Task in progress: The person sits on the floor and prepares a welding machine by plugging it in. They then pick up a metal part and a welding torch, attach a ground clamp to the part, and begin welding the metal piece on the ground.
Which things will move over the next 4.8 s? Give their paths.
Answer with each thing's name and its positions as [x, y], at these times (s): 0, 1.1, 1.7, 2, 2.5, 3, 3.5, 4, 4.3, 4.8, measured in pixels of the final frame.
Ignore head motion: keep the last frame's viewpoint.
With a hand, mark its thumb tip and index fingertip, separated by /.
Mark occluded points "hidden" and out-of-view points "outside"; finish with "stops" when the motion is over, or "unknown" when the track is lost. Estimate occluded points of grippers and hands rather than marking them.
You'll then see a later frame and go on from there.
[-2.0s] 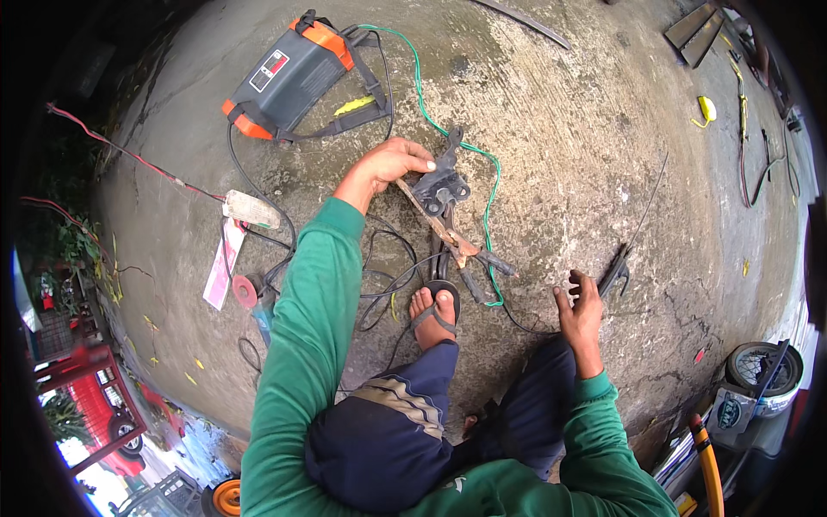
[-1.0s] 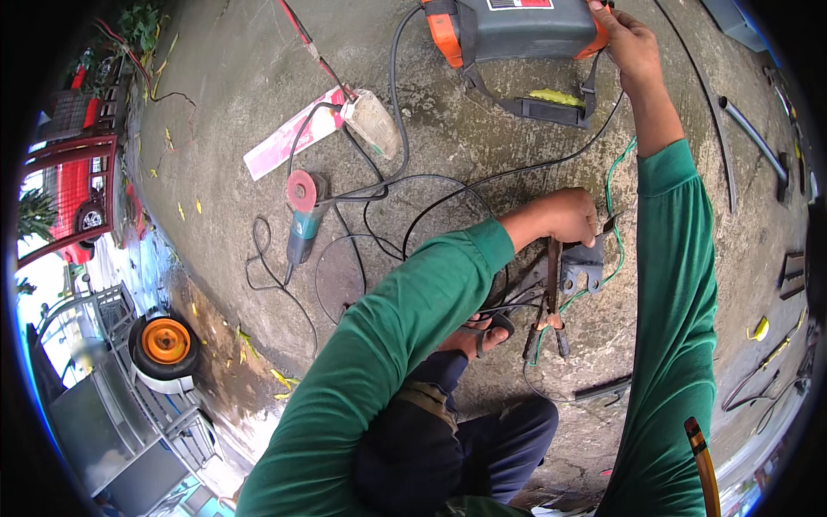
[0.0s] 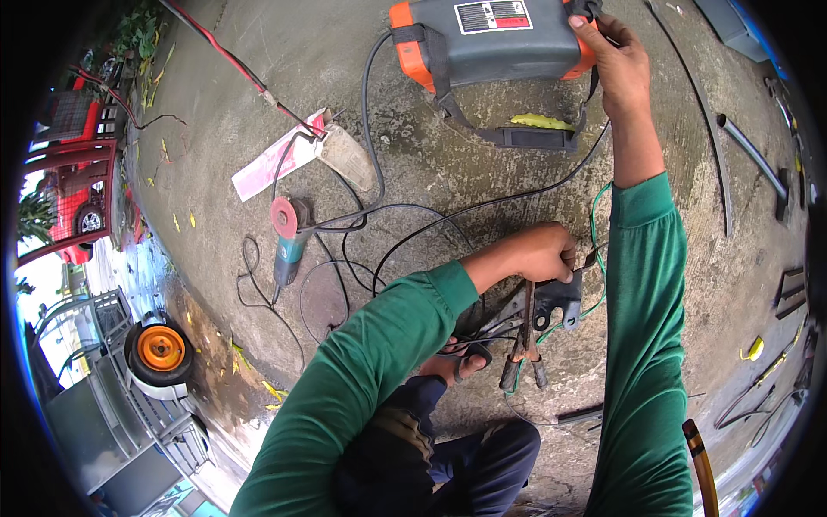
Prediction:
grey and orange welding machine: [499, 36] [519, 28] [527, 29] [547, 28] [468, 78] [505, 49] stops
black electrode holder with welding rod: [580, 416] [580, 416] [580, 416] [580, 416] [580, 416] [580, 416] [593, 391] [624, 424] [664, 494] [577, 502]
dark metal bracket: [560, 297] [567, 299] [568, 299] [563, 297] [567, 294] [555, 268] [554, 258] stops
left hand: [565, 282]/[566, 270] [570, 281]/[575, 270] [571, 284]/[571, 277] [569, 278]/[571, 270] [570, 274]/[573, 264] [561, 252]/[560, 243] [555, 245]/[557, 236] [563, 253]/[566, 242] [566, 250]/[569, 240] [564, 245]/[564, 239]
right hand: [576, 21]/[587, 20] [418, 81]/[415, 50] [422, 77]/[418, 48] [424, 68]/[418, 49] [423, 84]/[394, 41] [664, 382]/[683, 365] [573, 393]/[577, 401] [607, 425]/[606, 428] [652, 495]/[645, 496] [561, 504]/[569, 497]

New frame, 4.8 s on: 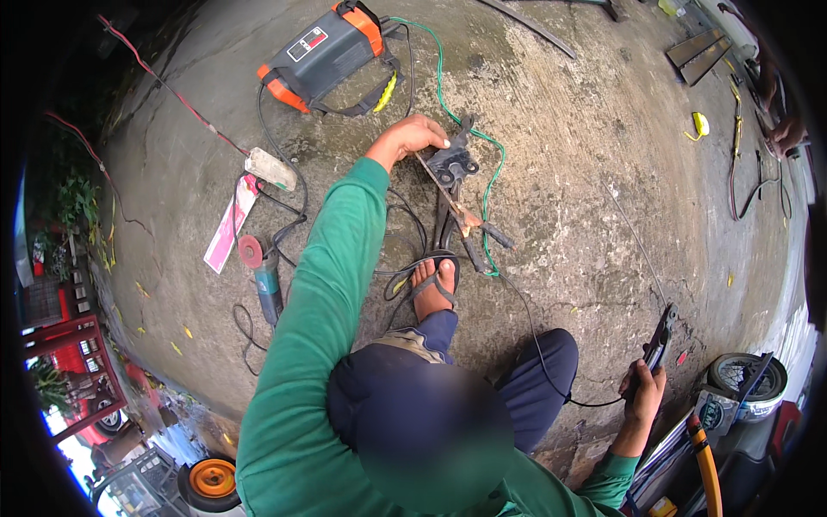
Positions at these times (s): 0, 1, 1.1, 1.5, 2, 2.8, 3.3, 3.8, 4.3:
black electrode holder with welding rod: [656, 346] [669, 357] [660, 350] [636, 332] [618, 304] [624, 251] [614, 240] [614, 219] [634, 199]
dark metal bracket: [452, 160] [468, 165] [465, 162] [447, 161] stops
left hand: [445, 145]/[445, 143] [463, 152]/[460, 147] [459, 151]/[456, 145] [440, 146]/[441, 142] stops
right hand: [643, 359]/[645, 350] [649, 374]/[656, 364] [641, 371]/[648, 360] [622, 369]/[638, 340] [603, 329]/[603, 315] [621, 307]/[634, 251] [621, 288]/[629, 238] [624, 254]/[625, 215] [640, 227]/[636, 200]

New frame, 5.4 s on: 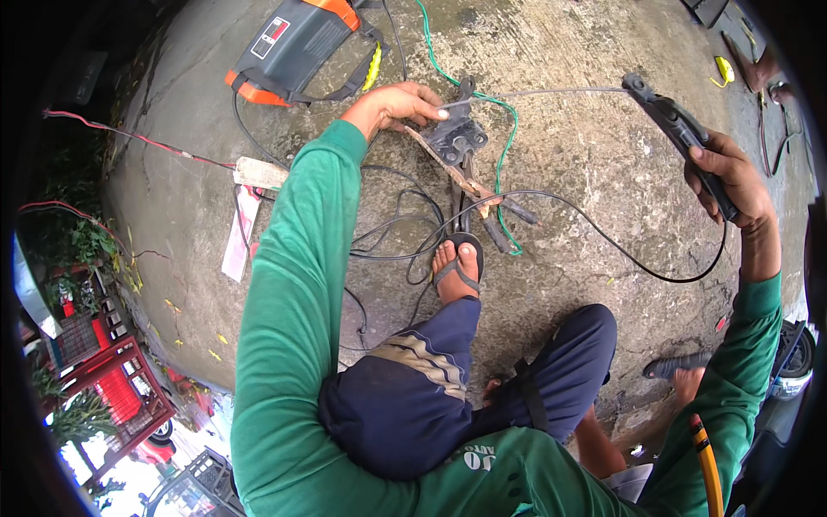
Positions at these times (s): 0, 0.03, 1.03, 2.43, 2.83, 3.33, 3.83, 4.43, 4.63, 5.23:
black electrode holder with welding rod: [680, 132] [684, 129] [667, 187] [734, 219] [651, 234] [613, 227] stops
dark metal bracket: [456, 134] [456, 133] [456, 131] [472, 126] [455, 131] stops
left hand: [446, 118]/[440, 109] [446, 117]/[440, 109] [449, 113]/[441, 104] [446, 114]/[450, 97] [443, 120]/[472, 111] [445, 119]/[444, 113] [445, 119]/[443, 115] [451, 116]/[448, 114] [452, 116]/[450, 111] [449, 115]/[452, 107]
right hand: [693, 143]/[680, 139] [696, 142]/[683, 138] [696, 258]/[700, 160] [713, 275]/[729, 213] [636, 248]/[639, 245] [598, 254]/[615, 257] [583, 246]/[592, 236] [473, 124]/[478, 147] stops

